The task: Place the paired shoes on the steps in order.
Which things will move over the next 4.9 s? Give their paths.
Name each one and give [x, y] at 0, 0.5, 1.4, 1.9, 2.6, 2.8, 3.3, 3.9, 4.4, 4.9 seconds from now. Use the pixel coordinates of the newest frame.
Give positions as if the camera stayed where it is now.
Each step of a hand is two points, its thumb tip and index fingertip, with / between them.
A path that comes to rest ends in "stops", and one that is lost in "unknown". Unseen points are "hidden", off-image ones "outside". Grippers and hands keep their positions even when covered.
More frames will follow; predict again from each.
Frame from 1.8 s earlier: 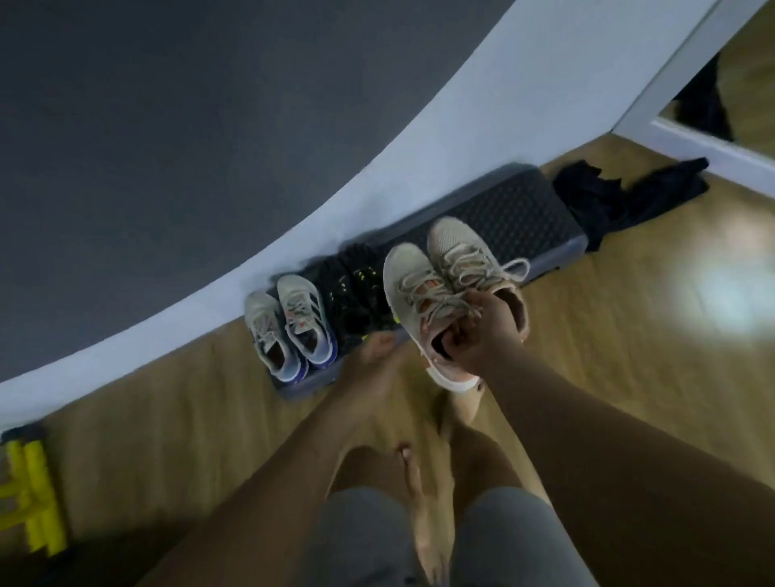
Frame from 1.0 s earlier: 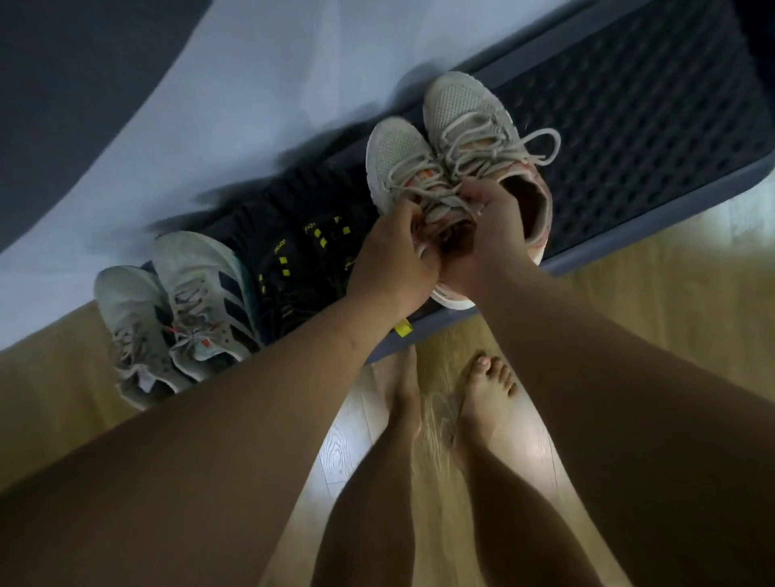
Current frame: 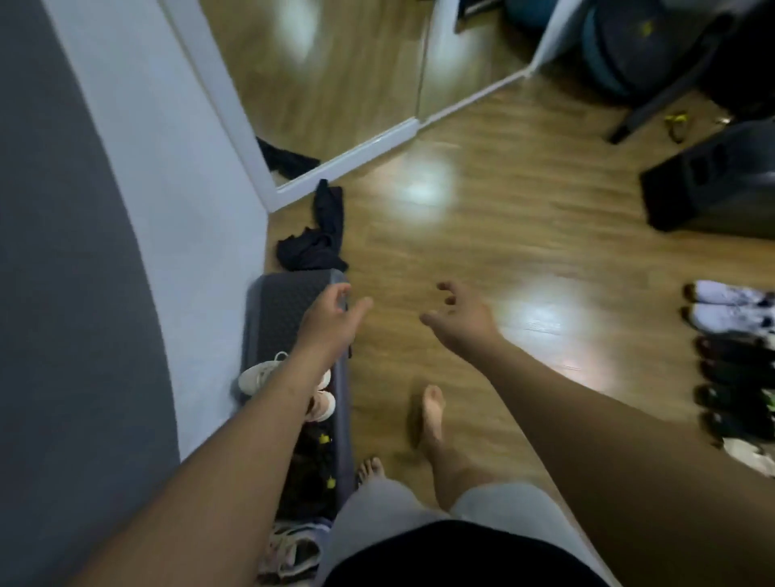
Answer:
left hand: [370, 295]/[352, 285] outside/[750, 413] outside outside outside outside outside outside outside outside
right hand: [422, 310]/[437, 284] outside outside outside outside outside outside outside outside outside

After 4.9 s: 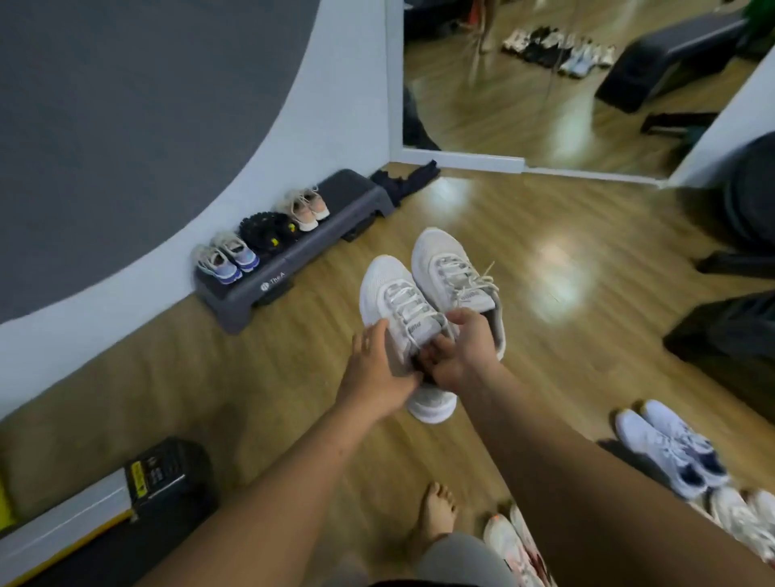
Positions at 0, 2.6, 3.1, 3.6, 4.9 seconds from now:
white sneaker pair: [432, 312] [335, 186] [336, 186] [336, 186] hidden
left hand: [421, 371]/[387, 321] [330, 192]/[326, 199] [352, 124]/[348, 129] [431, 127]/[430, 127] outside
right hand: [440, 319]/[430, 323] [336, 179]/[343, 182] [368, 130]/[370, 134] [451, 142]/[470, 135] outside

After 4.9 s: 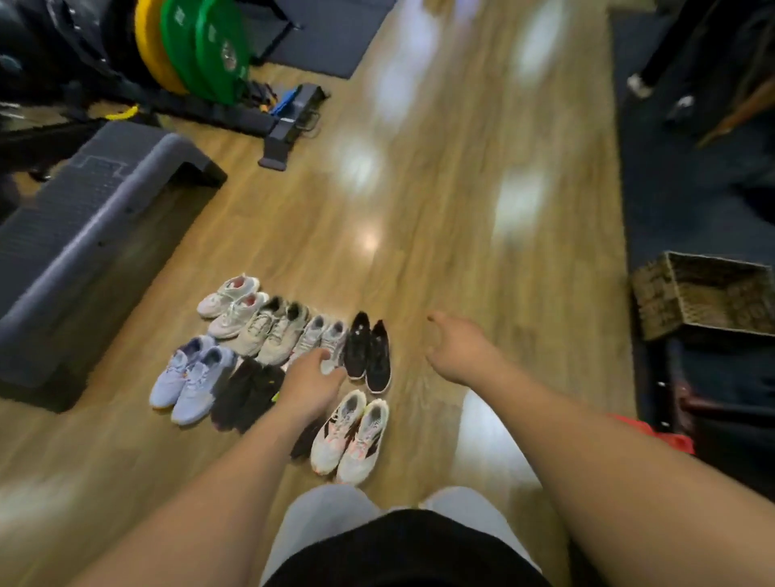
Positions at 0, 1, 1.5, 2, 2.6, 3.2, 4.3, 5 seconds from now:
black sneaker pair with white soles: [368, 352] [368, 352] [368, 352] [368, 352] [370, 357] [376, 348] outside outside
left hand: [342, 366]/[328, 352] [350, 342]/[341, 359] [432, 321]/[430, 337] [392, 292]/[394, 301] [385, 324]/[379, 331] [388, 324]/[385, 327] outside outside
right hand: [429, 348]/[428, 316] [342, 283]/[328, 287] [379, 275]/[374, 282] [364, 292]/[358, 307] [374, 334]/[361, 337] [374, 331]/[369, 338] outside outside

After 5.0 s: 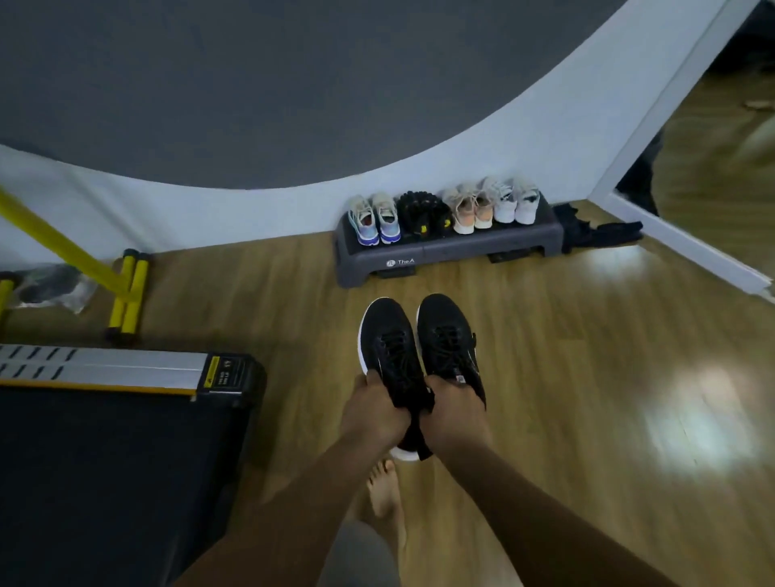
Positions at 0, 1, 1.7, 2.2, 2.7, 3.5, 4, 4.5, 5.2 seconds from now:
black sneaker pair with white soles: [420, 363] [391, 284] [382, 302] stops
left hand: [403, 402]/[383, 381] [383, 295]/[377, 289] [385, 285]/[378, 278] [441, 176]/[437, 151] [521, 408]/[557, 376] unknown
right hand: [431, 403]/[422, 392] [393, 295]/[391, 295] [400, 291]/[399, 275] [474, 189]/[481, 164] [544, 471]/[592, 450] unknown

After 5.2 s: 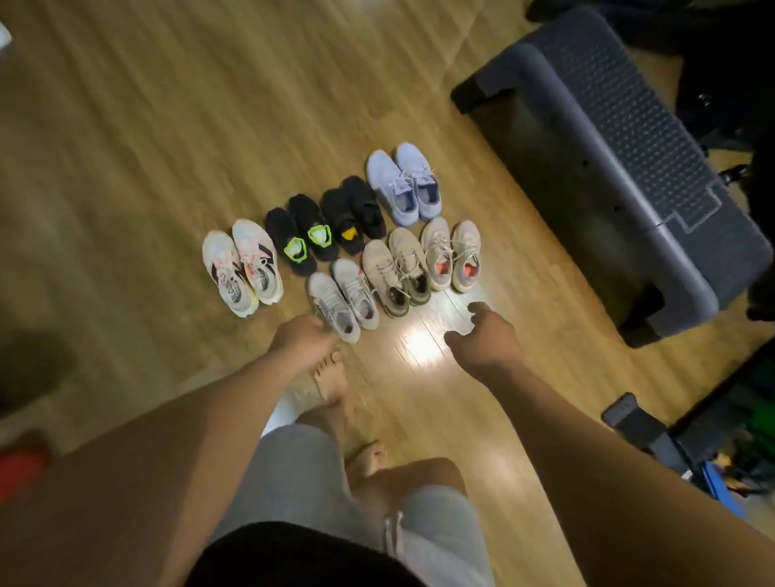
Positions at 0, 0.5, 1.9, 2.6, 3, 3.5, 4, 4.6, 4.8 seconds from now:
light grey sneaker pair with red logo: [344, 300] [344, 300] [90, 282] outside outside outside outside outside outside
beige mesh sneaker pair with green heels: [396, 271] [396, 271] [301, 208] outside outside outside outside outside outside
left hand: [337, 329]/[328, 342] [365, 330]/[354, 316] [144, 331]/[133, 314] outside outside outside outside outside outside
right hand: [450, 331]/[473, 303] [411, 307]/[409, 300] [313, 275]/[317, 245] outside outside outside outside outside outside

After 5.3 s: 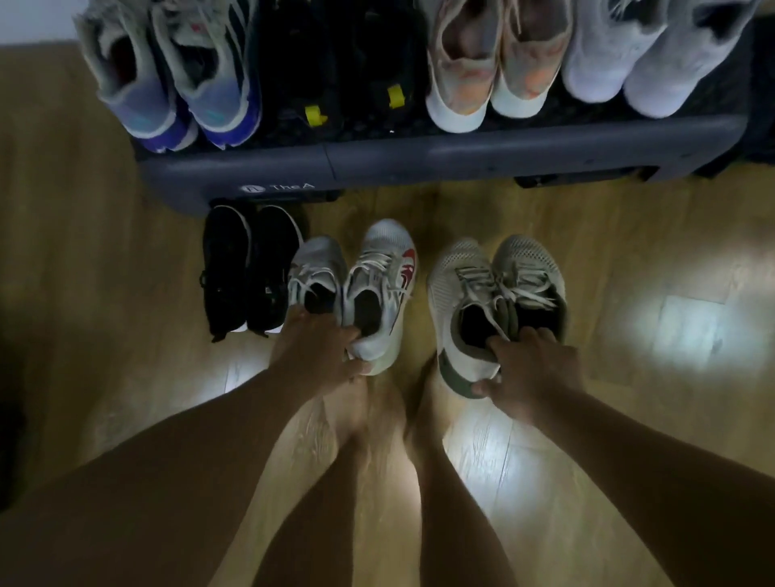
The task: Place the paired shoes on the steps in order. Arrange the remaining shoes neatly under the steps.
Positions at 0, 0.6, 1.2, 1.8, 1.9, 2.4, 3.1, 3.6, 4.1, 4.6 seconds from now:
light grey sneaker pair with red logo: [354, 297] [365, 260] [372, 261] [372, 261] [372, 261] [372, 261] hidden hidden hidden hidden
beige mesh sneaker pair with green heels: [496, 312] [469, 251] [461, 257] [461, 257] [461, 257] [461, 257] hidden hidden hidden hidden
left hand: [372, 361]/[353, 340] [380, 340]/[379, 306] [375, 337]/[369, 278] unknown
right hand: [468, 378]/[488, 346] [451, 326]/[453, 300] [461, 333]/[454, 285] unknown

